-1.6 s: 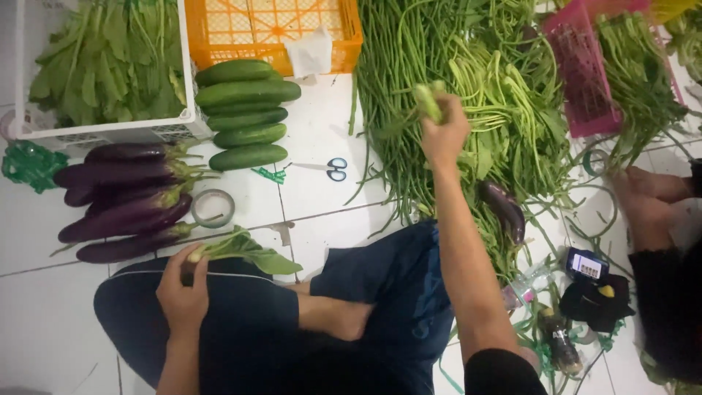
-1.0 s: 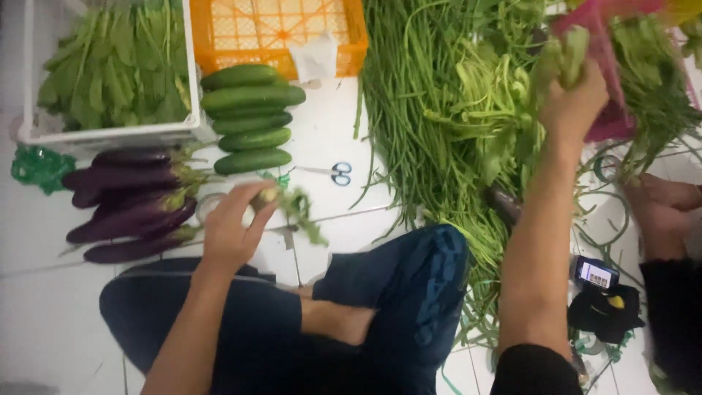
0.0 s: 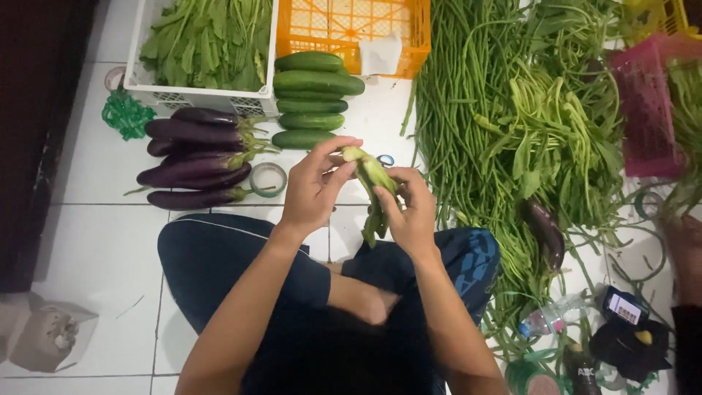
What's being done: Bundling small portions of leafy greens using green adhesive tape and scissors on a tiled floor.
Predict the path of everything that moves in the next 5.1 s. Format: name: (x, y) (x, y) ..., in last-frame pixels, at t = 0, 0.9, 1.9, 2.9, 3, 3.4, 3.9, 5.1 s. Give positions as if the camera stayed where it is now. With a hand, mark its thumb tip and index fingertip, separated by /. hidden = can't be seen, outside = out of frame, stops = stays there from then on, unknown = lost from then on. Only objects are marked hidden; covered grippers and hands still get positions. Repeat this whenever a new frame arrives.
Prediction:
leafy green stalk: (367, 187) (351, 203) (340, 215) (393, 190) (413, 192) (485, 192) (548, 118) hidden
leafy green stalk: (383, 192) (365, 189) (368, 191) (471, 214) (451, 210) (509, 211) (571, 140) hidden
left hand: (350, 163)/(353, 139) (343, 165)/(344, 140) (346, 178)/(351, 148) (396, 189)/(406, 164) (414, 197)/(428, 173) (363, 188)/(370, 155) (232, 215)/(226, 203) (230, 210)/(227, 198)
right hand: (376, 188)/(384, 172) (367, 184)/(371, 175) (365, 192)/(380, 178) (443, 199)/(471, 178) (417, 200)/(442, 177) (510, 186)/(523, 181) (569, 107)/(595, 93) (592, 94)/(597, 91)

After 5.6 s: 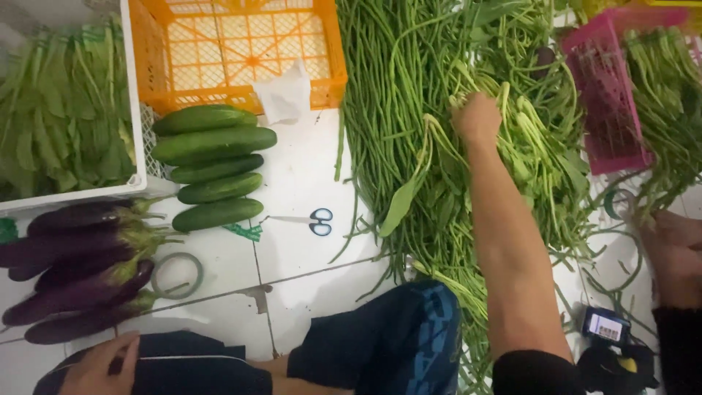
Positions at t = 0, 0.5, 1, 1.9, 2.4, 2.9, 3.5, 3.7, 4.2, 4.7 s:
bunch of long leafy greens: hidden hidden hidden (524, 113) (594, 85) (554, 250) (295, 361) (275, 345) (241, 369) (210, 354)
small leafy green stalk: hidden hidden hidden hidden (594, 172) (604, 292) (345, 329) (328, 336) (301, 367) (283, 357)
left hand: (131, 349)/(130, 339) (126, 349)/(122, 337) (124, 355)/(121, 343) (130, 346)/(125, 337) (125, 356)/(123, 346) (186, 346)/(183, 318) (284, 342)/(275, 306) (263, 339)/(254, 312) (210, 328)/(221, 304) (172, 372)/(179, 304)
right hand: (456, 111)/(467, 114) (498, 116)/(501, 116) (490, 124)/(493, 121) (519, 96)/(525, 86) outside (639, 208)/(621, 186) (303, 311)/(294, 296) (283, 303)/(276, 285) (250, 347)/(249, 339) (236, 357)/(238, 347)

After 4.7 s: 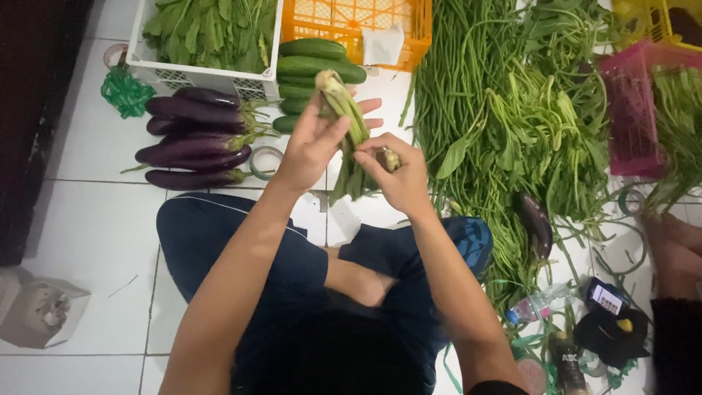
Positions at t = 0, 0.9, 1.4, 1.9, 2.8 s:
bunch of long leafy greens: (351, 137) (324, 161) (357, 165) (311, 197) (274, 193)
small leafy green stalk: (388, 162) (407, 160) (378, 159) (516, 189) hidden
left hand: (345, 120)/(351, 87) (367, 142)/(356, 102) (361, 133)/(362, 98) (278, 194)/(262, 176) (232, 196)/(217, 186)
right hand: (356, 158)/(360, 149) (415, 140)/(430, 123) (368, 158)/(383, 147) (547, 168)/(583, 169) (547, 150)/(564, 147)

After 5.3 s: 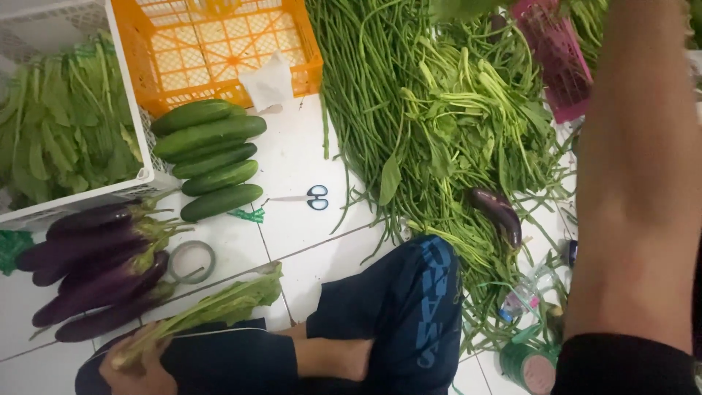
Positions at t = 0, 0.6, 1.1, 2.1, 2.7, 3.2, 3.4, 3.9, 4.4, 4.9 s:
bunch of long leafy greens: (203, 311) (201, 315) (202, 311) (196, 315) (189, 324) (262, 366) (282, 389) (251, 340) (255, 345) (273, 366)
thin leafy green stalk: hidden (529, 67) (495, 13) (479, 34) (505, 142) (313, 312) (288, 319) (272, 328) (282, 313) (281, 304)
left hand: (147, 344)/(127, 345) (146, 343)/(123, 347) (149, 347)/(122, 344) (151, 346)/(122, 341) (138, 339)/(91, 332) (208, 331)/(209, 287) (214, 348)/(220, 299) (209, 336)/(219, 298) (230, 346)/(219, 315) (258, 329)/(238, 302)

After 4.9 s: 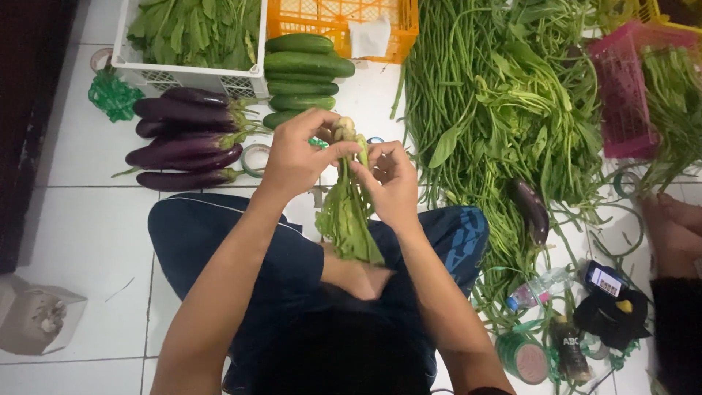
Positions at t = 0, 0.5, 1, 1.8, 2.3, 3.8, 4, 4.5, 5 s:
bunch of long leafy greens: (347, 197) (334, 173) (330, 161) (297, 164) (310, 161) (363, 187) (360, 189) (359, 194) (365, 193)
thin leafy green stalk: (363, 159) (381, 159) (366, 160) hidden hidden hidden hidden hidden hidden
left hand: (357, 145)/(348, 124) (343, 140)/(341, 119) (337, 131)/(336, 113) (347, 148)/(340, 111) (333, 139)/(328, 108) (319, 190)/(320, 185) (320, 190)/(320, 185) (321, 192)/(322, 185) (322, 188)/(316, 178)
right hand: (353, 163)/(372, 161) (375, 148)/(392, 147) (360, 164)/(371, 155) (352, 147)/(357, 136) (346, 175)/(352, 147) (360, 191)/(354, 180) (371, 189)/(364, 179) (390, 195)/(393, 178) (341, 196)/(339, 186)

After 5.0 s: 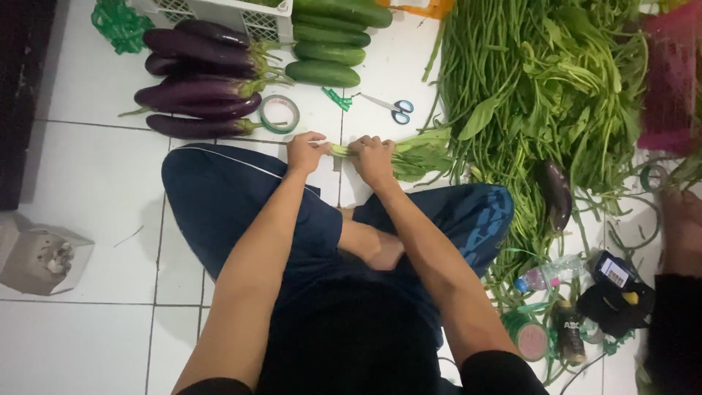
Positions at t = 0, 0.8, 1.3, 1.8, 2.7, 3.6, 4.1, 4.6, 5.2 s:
bunch of long leafy greens: (393, 154) (382, 139) (393, 119) stops
green adhesive tape roll: (279, 113) (279, 113) (279, 113) (279, 99) (359, 116) (357, 113) (356, 134) (357, 130) (354, 138)
left hand: (331, 150)/(326, 139) (326, 143)/(326, 137) (280, 129)/(275, 118) (261, 112)/(268, 109) (344, 139)/(349, 123) (338, 136)/(344, 118) (343, 143)/(352, 130) (342, 145)/(346, 120) (344, 182)/(349, 129)
right hand: (352, 160)/(350, 149) (376, 155)/(378, 131) (422, 167)/(430, 156) (421, 162)/(429, 150) (377, 145)/(385, 122) (374, 147)/(376, 125) (365, 159)/(365, 134) (355, 170)/(372, 125) (350, 181)/(361, 132)

